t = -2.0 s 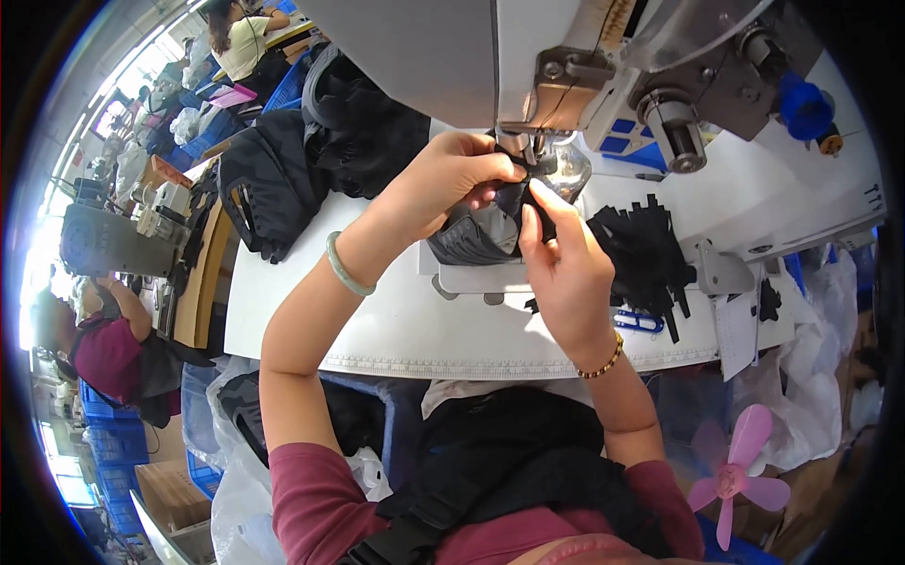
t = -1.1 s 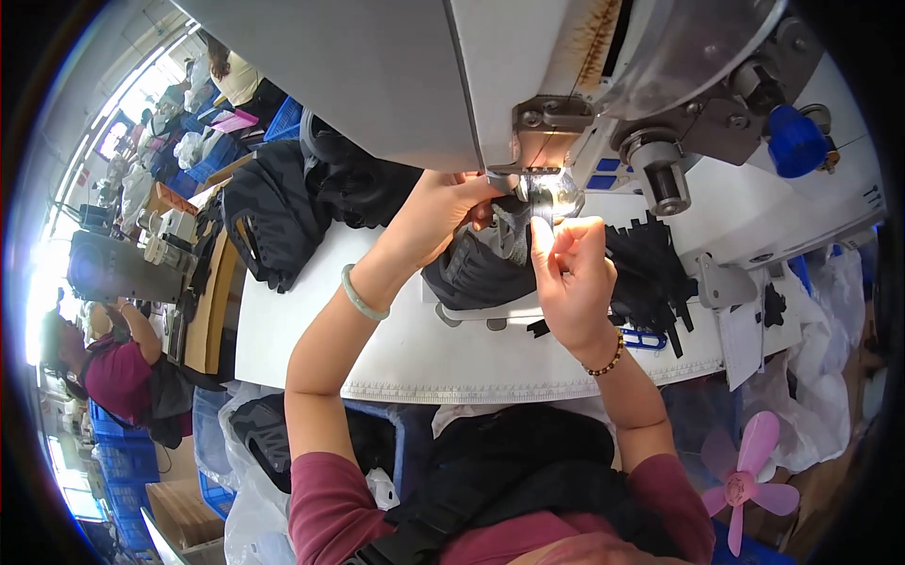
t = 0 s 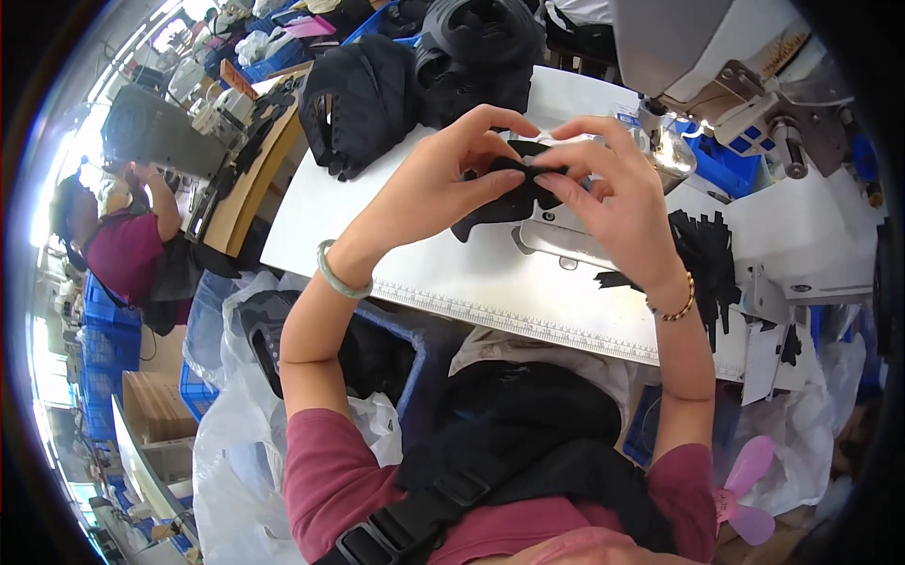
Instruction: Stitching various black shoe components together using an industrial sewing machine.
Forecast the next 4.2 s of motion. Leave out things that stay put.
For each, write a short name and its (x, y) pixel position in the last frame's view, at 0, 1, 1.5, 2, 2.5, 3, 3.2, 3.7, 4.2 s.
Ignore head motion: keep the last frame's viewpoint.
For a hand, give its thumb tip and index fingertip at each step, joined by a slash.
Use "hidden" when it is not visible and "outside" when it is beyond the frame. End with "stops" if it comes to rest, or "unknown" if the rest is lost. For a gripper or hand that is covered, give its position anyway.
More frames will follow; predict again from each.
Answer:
black shoe upper: (502, 191) (458, 222) (342, 145) (355, 104) stops
black shoe upper: hidden hidden hidden (474, 22) (460, 20) (457, 21) (465, 23) (383, 50) (537, 194)
left hand: (512, 182)/(526, 139) (378, 185)/(406, 202) (289, 151)/(298, 144) (290, 94)/(279, 89) (520, 16)/(504, 4) (511, 9)/outside (525, 16)/(511, 2) (409, 88)/(402, 54) (561, 208)/(536, 226)
right hand: (552, 191)/(547, 164) (519, 277)/(521, 257) (356, 242)/(344, 227) (356, 218)/(348, 197) (460, 281)/(453, 267) (512, 268)/(502, 253) (518, 265)/(507, 253) (532, 217)/(549, 170) (575, 244)/(563, 252)

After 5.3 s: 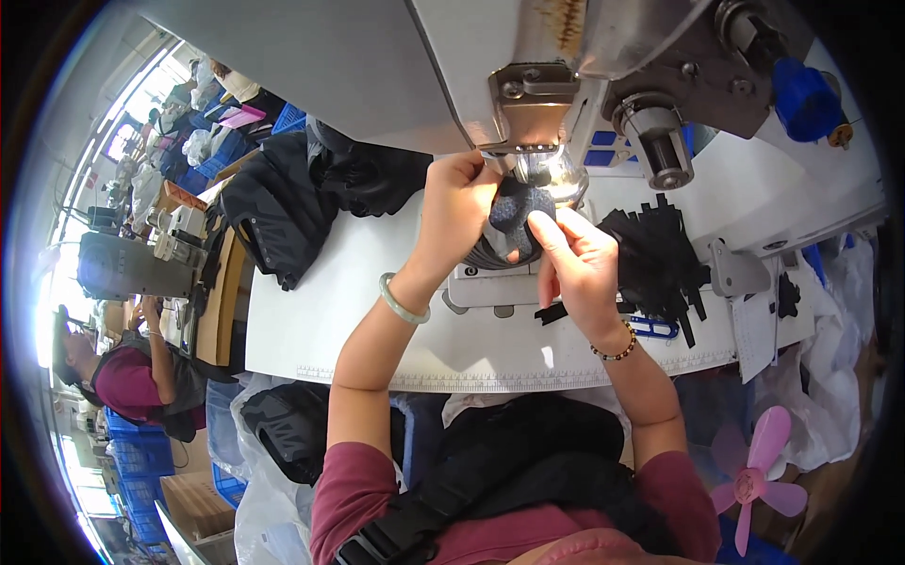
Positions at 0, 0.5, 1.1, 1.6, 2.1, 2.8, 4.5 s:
black shoe upper: (509, 226) (483, 216) stops
short black webbing strip: (554, 312) (554, 312) (562, 306) (546, 316) (527, 324) (536, 317) (562, 304)
left hand: (504, 154)/(511, 175) (472, 198)/(452, 189) (550, 321)/(543, 300) (507, 329)/(521, 320) (509, 328)/(510, 306) (523, 328)/(519, 326) (554, 297)/(551, 286)
right hand: (538, 219)/(521, 228) (602, 275)/(601, 270) (583, 309)/(579, 293) (571, 326)/(574, 319) (554, 327)/(555, 314) (556, 336)/(564, 331) (571, 293)/(573, 278)

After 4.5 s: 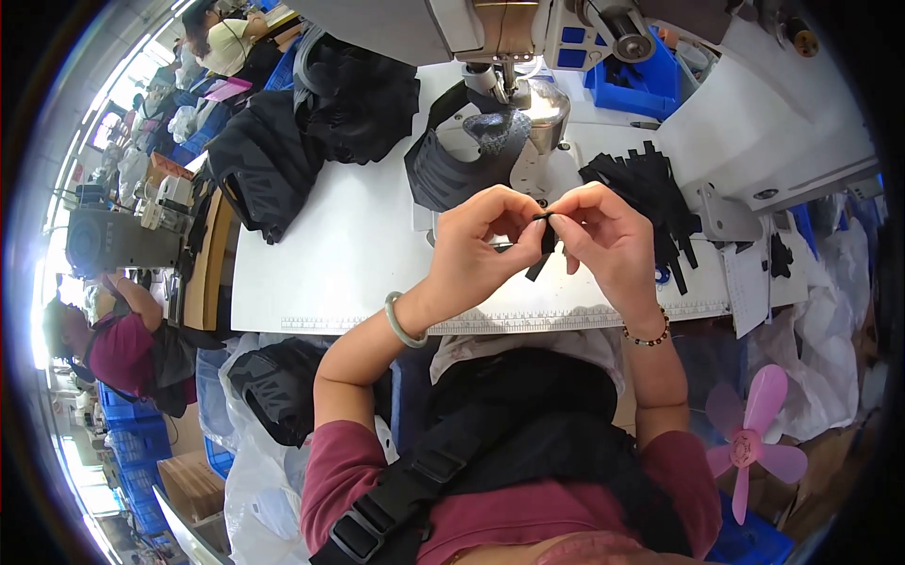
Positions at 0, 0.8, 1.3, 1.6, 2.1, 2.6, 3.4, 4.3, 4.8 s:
black shoe upper: (464, 153) (464, 153) (478, 171) (479, 187) (490, 162) (491, 162) (473, 173) (465, 177) (367, 217)
short black webbing strip: (546, 226) (537, 221) (460, 105) (505, 122) (504, 124) (504, 124) (506, 124) (430, 160) (388, 183)
left hand: (539, 228)/(536, 216) (522, 221)/(520, 221) (461, 109)/(466, 124) (489, 121)/(486, 140) (486, 117)/(485, 135) (483, 120)/(484, 135) (493, 115)/(498, 120) (486, 100)/(487, 104) (370, 211)/(377, 158)
right hand: (556, 222)/(558, 207) (547, 240)/(546, 201) (528, 149)/(537, 162) (528, 136)/(556, 164) (523, 155)/(524, 127) (523, 161)/(519, 129) (518, 163)/(520, 128) (505, 154)/(530, 148) (410, 219)/(395, 155)

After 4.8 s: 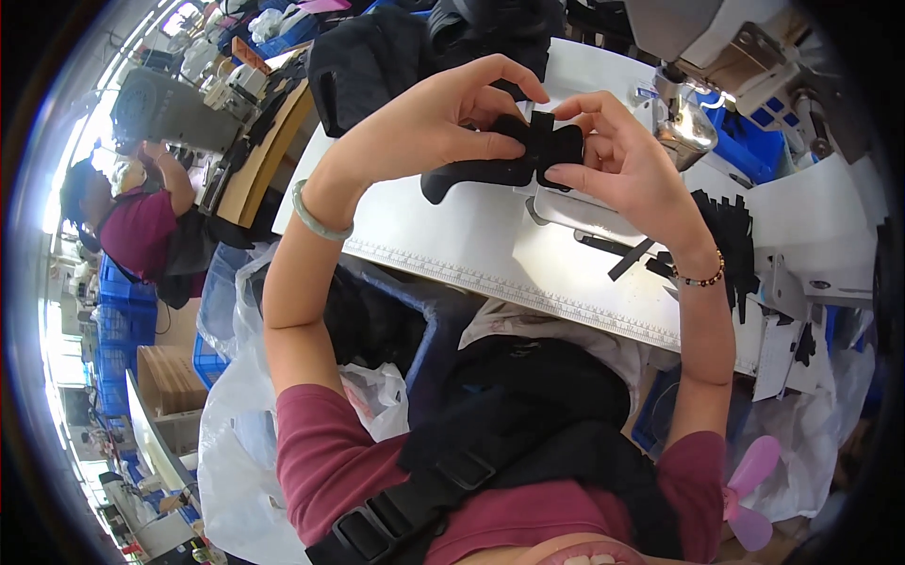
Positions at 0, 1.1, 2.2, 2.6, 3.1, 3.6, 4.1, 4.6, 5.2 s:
black shoe upper: (502, 158) (484, 175) (348, 98) (368, 79) stops
black shoe upper: hidden outside outside outside outside (414, 49) (581, 142) (641, 146) (632, 148)
left hand: (511, 154)/(539, 106) (510, 188)/(502, 144) (300, 106)/(307, 102) outside outside (384, 95)/(394, 74) (596, 136)/(570, 158) (645, 87)/(640, 109) (647, 96)/(643, 113)
right hand: (553, 178)/(554, 111) (555, 207)/(565, 185) (353, 186)/(351, 172) (354, 211)/(345, 196) (518, 272)/(499, 249) (525, 219)/(557, 132) (607, 187)/(600, 201) (664, 153)/(650, 152) (657, 161)/(646, 154)

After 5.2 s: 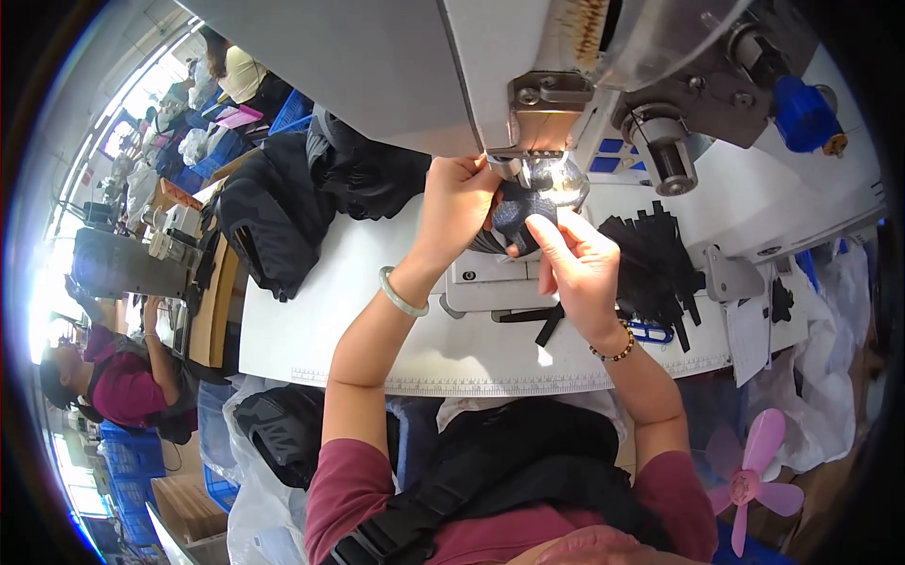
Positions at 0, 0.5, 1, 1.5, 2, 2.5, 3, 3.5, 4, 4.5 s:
black shoe upper: (512, 219) (486, 214) (486, 214) (486, 214) (486, 214) (486, 214) (486, 214) (494, 224) (495, 233) (492, 236)
short black webbing strip: (550, 325) (550, 325) (551, 297) (564, 313) (563, 311) (549, 307) (546, 292) (502, 193) (520, 195) (524, 195)
left hand: (511, 160)/(514, 178) (512, 278)/(514, 280) (541, 319)/(539, 322) (538, 301)/(567, 292) (557, 315)/(564, 297) (542, 305)/(543, 298) (532, 292)/(531, 292) (487, 183)/(490, 195) (502, 188)/(503, 204) (504, 192)/(505, 206)
right hand: (533, 228)/(523, 223) (602, 290)/(603, 285) (588, 308)/(590, 303) (576, 316)/(572, 315) (569, 313)/(574, 306) (561, 296)/(566, 279) (562, 309)/(558, 279) (530, 219)/(539, 226) (540, 229)/(557, 215) (538, 231)/(543, 199)

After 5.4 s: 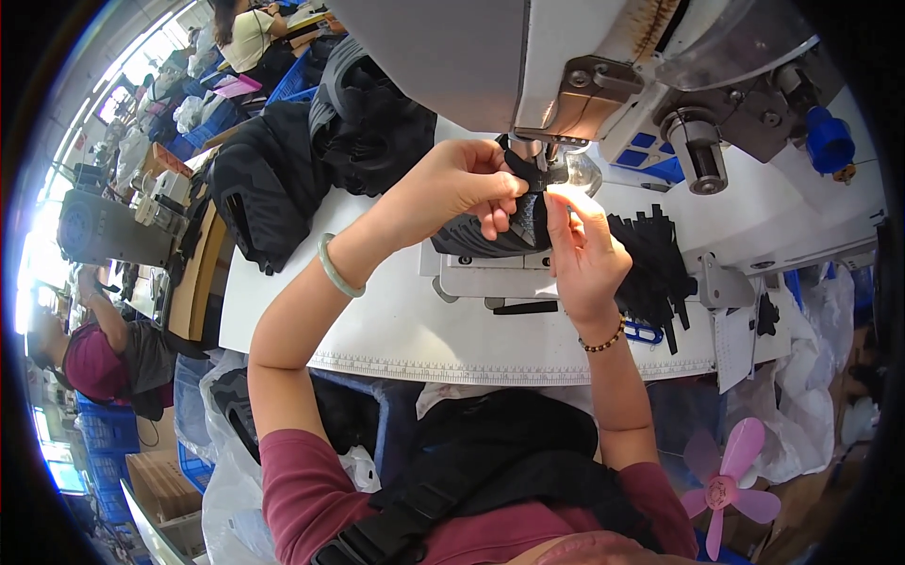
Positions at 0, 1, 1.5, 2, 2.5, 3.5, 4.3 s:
black shoe upper: (492, 223) (485, 231) (485, 232) (482, 237) (415, 298) (418, 267) (417, 281)
short black webbing strip: (534, 185) (530, 181) hidden hidden hidden (431, 275) hidden
left hand: (522, 181)/(513, 190) (522, 177)/(517, 176) (515, 151)/(512, 165) (519, 154)/(522, 163) (414, 304)/(443, 253) (401, 248)/(396, 218) (338, 264)/(382, 275)
right hand: (545, 213)/(553, 194) (537, 229)/(540, 196) (544, 211)/(567, 206) (549, 211)/(572, 212) (468, 292)/(457, 230) (464, 314)/(445, 304) (403, 408)/(400, 391)

